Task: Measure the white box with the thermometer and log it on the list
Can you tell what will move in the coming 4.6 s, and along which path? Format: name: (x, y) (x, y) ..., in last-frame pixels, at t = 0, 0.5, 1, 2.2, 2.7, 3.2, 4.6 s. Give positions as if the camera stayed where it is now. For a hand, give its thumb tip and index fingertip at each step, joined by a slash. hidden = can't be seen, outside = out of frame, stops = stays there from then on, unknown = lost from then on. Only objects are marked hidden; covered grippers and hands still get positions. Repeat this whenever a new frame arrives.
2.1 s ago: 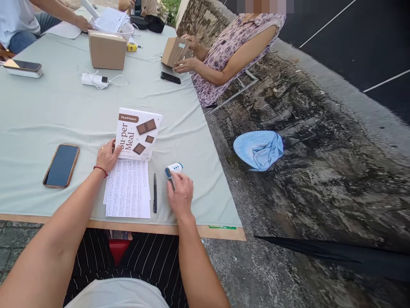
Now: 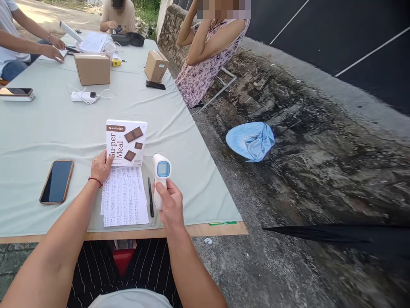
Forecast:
white Super Meal box: (126, 143) (124, 142) hidden (135, 145) stops
white and blue infrared thermometer: (161, 175) (168, 180) (172, 176) (173, 182) stops
black pen: (151, 197) (151, 197) (151, 197) (169, 194) (164, 199) stops
right hand: (156, 181)/(155, 182) (163, 191)/(163, 182) (168, 182)/(173, 177) (151, 195)/(149, 193) (147, 196)/(146, 196) stops

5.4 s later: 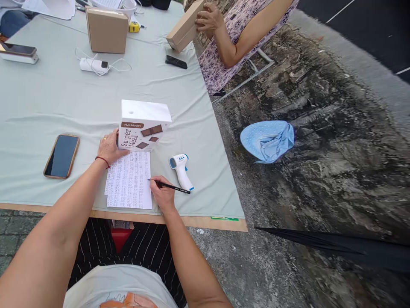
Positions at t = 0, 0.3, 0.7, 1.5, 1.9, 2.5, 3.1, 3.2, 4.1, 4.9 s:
white Super Meal box: (144, 125) (144, 125) (144, 125) (144, 126) (140, 123) (135, 122) (131, 119) stops
white and blue infrared thermometer: (181, 170) (181, 170) (181, 170) (181, 170) (181, 170) (171, 153) (150, 124) (149, 125) (154, 136) (169, 168)
black pen: (170, 186) (170, 186) (168, 186) (172, 188) (162, 184) (155, 181) stops
left hand: (128, 152)/(123, 134) (128, 152)/(123, 134) (128, 152)/(123, 134) (129, 149)/(123, 133) (124, 138)/(119, 130) (120, 135)/(119, 131) (119, 132)/(118, 128) stops
right hand: (152, 181)/(150, 181) (152, 181)/(150, 181) (152, 182)/(150, 182) (155, 181)/(153, 180) (164, 174)/(154, 167) (166, 160)/(167, 157) (142, 134)/(139, 131) (142, 133)/(139, 130) (149, 141)/(146, 147) (165, 173)/(155, 175)

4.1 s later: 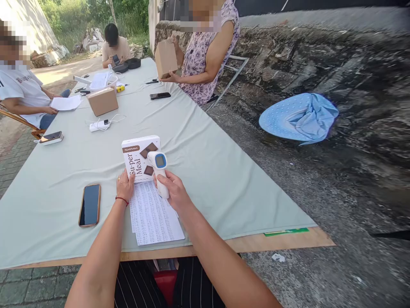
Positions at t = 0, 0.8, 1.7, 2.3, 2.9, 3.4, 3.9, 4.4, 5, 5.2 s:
white Super Meal box: (141, 158) (139, 158) (144, 163) (146, 163) (144, 162) (145, 161) (147, 161) stops
white and blue infrared thermometer: (160, 170) (181, 196) (200, 193) stops
black pen: (181, 209) (181, 209) (181, 209) (186, 209) (195, 214) (198, 208) (195, 212) stops
left hand: (132, 173)/(132, 169) (131, 172)/(131, 169) (136, 178)/(132, 171) (138, 181)/(134, 173) (145, 186)/(133, 172) (147, 187)/(135, 172) stops
right hand: (157, 175)/(157, 180) (178, 203)/(173, 205) (182, 200)/(184, 194) (185, 209)/(177, 202) (178, 208)/(176, 208) (177, 207)/(178, 207) (177, 209)/(176, 211) stops

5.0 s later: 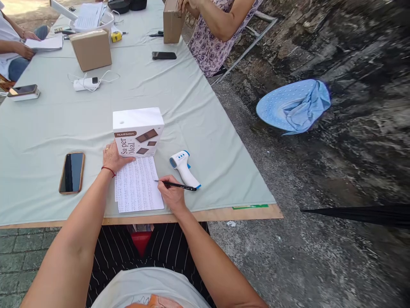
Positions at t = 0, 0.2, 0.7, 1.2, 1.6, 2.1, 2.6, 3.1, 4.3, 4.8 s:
white and blue infrared thermometer: (184, 169) (184, 169) (184, 169) (184, 169) (184, 169) (184, 169) (173, 156) (144, 136) (145, 143) (184, 167)
black pen: (176, 185) (176, 185) (177, 184) (178, 185) (177, 186) (161, 183) (156, 187) stops
left hand: (134, 159)/(122, 142) (134, 160)/(122, 143) (134, 159)/(122, 142) (134, 159)/(123, 142) (134, 157)/(123, 142) (122, 144)/(120, 140) stops
right hand: (160, 182)/(159, 183) (160, 182)/(159, 183) (161, 181)/(160, 183) (162, 182)/(161, 184) (163, 181)/(161, 183) (170, 177)/(158, 169) (169, 164)/(171, 163) (143, 141)/(143, 144) (143, 148)/(143, 150) (173, 177)/(169, 170)

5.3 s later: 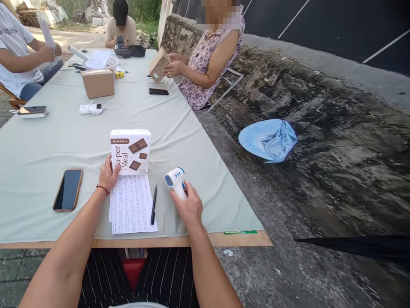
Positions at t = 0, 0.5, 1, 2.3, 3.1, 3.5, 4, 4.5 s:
white Super Meal box: (130, 152) (133, 152) (135, 153) (140, 149) stops
black pen: (154, 204) (154, 204) (157, 204) (168, 208) stops
left hand: (120, 164)/(113, 154) (124, 169)/(118, 157) (121, 171)/(119, 159) (132, 177)/(122, 164) stops
right hand: (171, 189)/(181, 181) (160, 192)/(163, 186) (162, 197)/(159, 187) (156, 205)/(156, 206) stops

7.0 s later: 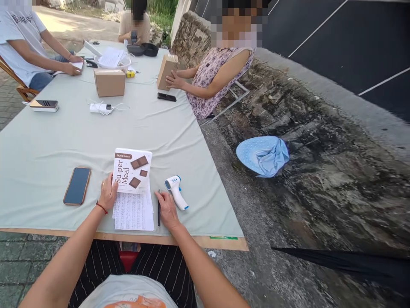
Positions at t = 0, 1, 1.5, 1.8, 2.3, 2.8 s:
white and blue infrared thermometer: (176, 191) (170, 189) (144, 196) (143, 195) (141, 194) (144, 202)
black pen: (159, 208) (157, 197) stops
right hand: (161, 200)/(154, 191) (168, 199)/(162, 200) (143, 199)/(141, 205) (142, 198)/(140, 206) (140, 196)/(138, 203) (142, 205)/(141, 213)

